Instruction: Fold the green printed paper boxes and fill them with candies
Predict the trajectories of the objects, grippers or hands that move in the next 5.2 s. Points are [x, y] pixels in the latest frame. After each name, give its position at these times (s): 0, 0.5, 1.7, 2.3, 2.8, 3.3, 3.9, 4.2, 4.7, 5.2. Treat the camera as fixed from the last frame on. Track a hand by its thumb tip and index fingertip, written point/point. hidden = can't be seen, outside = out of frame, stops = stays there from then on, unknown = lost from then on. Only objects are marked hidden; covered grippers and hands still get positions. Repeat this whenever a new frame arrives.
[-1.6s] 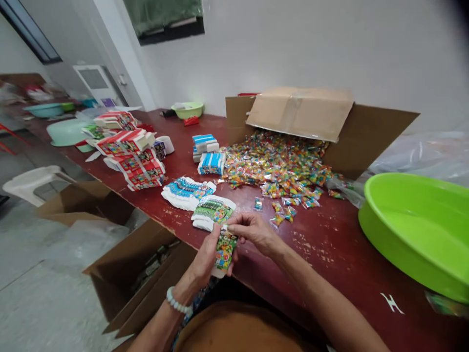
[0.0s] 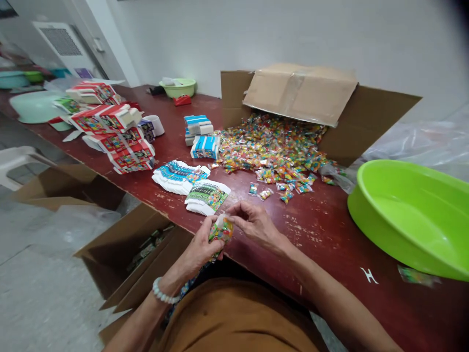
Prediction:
green printed paper box: [221, 235] [220, 242] [214, 243] [166, 230] hidden hidden hidden hidden hidden hidden
green printed paper box: [215, 198] [215, 198] [215, 198] [215, 198] [215, 198] [214, 211] [210, 214] [203, 229] [205, 238] [206, 244]
left hand: [228, 243]/[226, 225] [230, 240]/[228, 223] [208, 214]/[227, 213] [162, 211]/[166, 204] [196, 210]/[192, 198] [211, 211]/[209, 201] [209, 209]/[208, 212] [214, 229]/[221, 223] [214, 226]/[224, 235] [223, 243]/[226, 235]
right hand: [228, 217]/[226, 216] [229, 217]/[225, 221] [217, 223]/[220, 227] [220, 202]/[220, 198] [226, 195]/[230, 191] [218, 206]/[226, 196] [216, 206]/[220, 203] [209, 212]/[216, 212] [214, 219]/[220, 221] [214, 250]/[208, 226]

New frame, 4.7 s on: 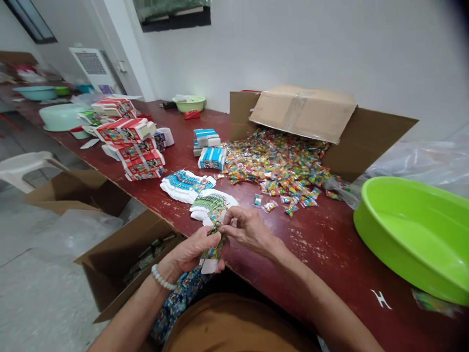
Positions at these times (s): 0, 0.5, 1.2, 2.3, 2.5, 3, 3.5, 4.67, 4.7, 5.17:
green printed paper box: [213, 246] [214, 252] [221, 232] [217, 244] [217, 244] [219, 243] [218, 242] [198, 294] [197, 282] [210, 255]
small clear candy packet: [257, 200] [257, 200] [257, 200] [257, 200] [257, 200] [257, 200] [257, 200] [248, 208] [244, 211] hidden
left hand: [222, 235]/[230, 245] [231, 253]/[232, 245] [226, 231]/[216, 218] [217, 219]/[224, 226] [213, 216]/[228, 238] [218, 219]/[232, 233] [219, 219]/[228, 240] [200, 294]/[201, 285] [201, 285]/[201, 278] [218, 255]/[219, 237]
right hand: [221, 228]/[228, 230] [221, 260]/[215, 235] [227, 219]/[224, 219] [222, 223]/[222, 225] [220, 222]/[224, 226] [220, 226]/[225, 229] [221, 223]/[225, 226] [244, 206]/[243, 201] [239, 208]/[238, 204] [213, 234]/[215, 233]

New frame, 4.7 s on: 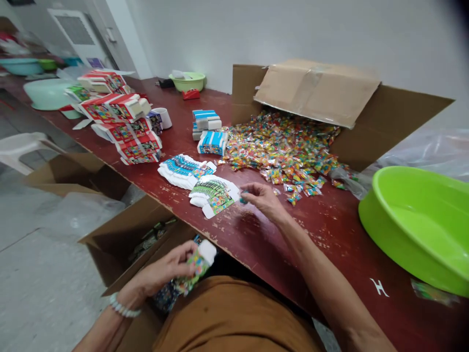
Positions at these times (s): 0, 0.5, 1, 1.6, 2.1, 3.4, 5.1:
green printed paper box: [193, 269] [207, 243] [208, 240] [207, 241] [146, 217] hidden hidden
green printed paper box: [220, 201] [220, 201] [220, 201] [220, 201] [217, 203] [215, 217] [229, 224]
left hand: [198, 272]/[199, 264] [216, 244]/[217, 225] [212, 218]/[217, 215] [204, 210]/[221, 215] [147, 203]/[142, 196] unknown
right hand: [239, 195]/[237, 191] [210, 223]/[213, 221] [210, 222]/[211, 217] [210, 223]/[210, 227] [226, 202]/[233, 190] [222, 218]/[220, 210] [236, 253]/[227, 245]

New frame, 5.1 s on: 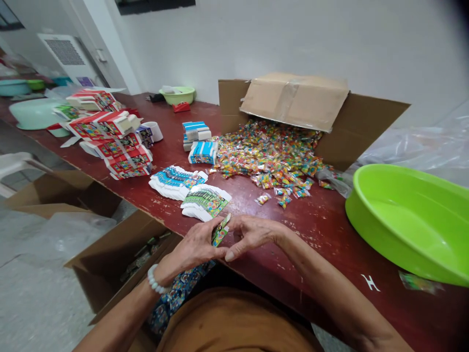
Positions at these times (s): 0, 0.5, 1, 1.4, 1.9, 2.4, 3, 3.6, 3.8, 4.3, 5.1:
green printed paper box: [221, 232] [217, 228] [218, 225] [214, 242] [215, 238] [213, 240] [224, 236] [218, 234] [218, 230] [222, 237] [217, 249]
small clear candy packet: [263, 198] [263, 198] [263, 198] [263, 198] [263, 198] [263, 198] [263, 198] [262, 197] [245, 212] hidden hidden
left hand: [231, 251]/[232, 220] [229, 223]/[230, 226] [225, 227]/[210, 207] [214, 221]/[211, 220] [211, 213]/[226, 235] [211, 216]/[222, 221] [235, 239]/[229, 216] [218, 240]/[218, 232] [223, 236]/[224, 229] [228, 233]/[229, 221] [219, 223]/[228, 229]
right hand: [228, 260]/[219, 253] [223, 218]/[224, 221] [224, 215]/[225, 204] [217, 220]/[220, 216] [216, 219]/[219, 220] [213, 225]/[213, 226] [221, 229]/[221, 224] [260, 199]/[261, 195] [244, 203]/[245, 202] [229, 213]/[228, 214] [220, 221]/[220, 221]

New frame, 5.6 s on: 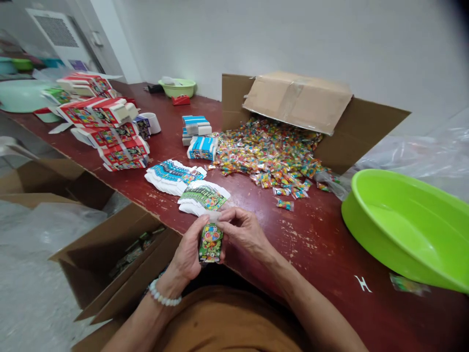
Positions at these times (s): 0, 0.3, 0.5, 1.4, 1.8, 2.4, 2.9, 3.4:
green printed paper box: [210, 242] [210, 243] [210, 243] [207, 238] [207, 242] [207, 242] [199, 244] [127, 219]
left hand: [212, 216]/[225, 220] [209, 211]/[224, 211] [206, 211]/[223, 208] [199, 211]/[218, 206] [205, 213]/[218, 207] [201, 210]/[221, 209] [204, 217]/[217, 213] [131, 209]/[125, 205]
right hand: [217, 224]/[219, 223] [213, 229]/[215, 229] [211, 227]/[214, 228] [211, 230]/[218, 219] [213, 226]/[216, 224] [213, 221]/[215, 227] [205, 228]/[206, 236] [217, 203]/[226, 193]

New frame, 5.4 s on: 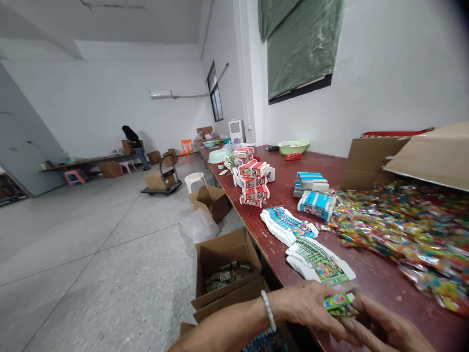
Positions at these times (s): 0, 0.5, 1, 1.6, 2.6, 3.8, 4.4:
green printed paper box: [340, 304] [336, 291] [334, 300] [335, 307] [342, 317] [338, 311] [351, 307]
left hand: outside/[349, 328] [348, 296]/[335, 274] [337, 287]/[327, 266] [342, 290]/[329, 271] [344, 279]/[348, 278] [342, 278]/[341, 273] [353, 278]/[355, 276]

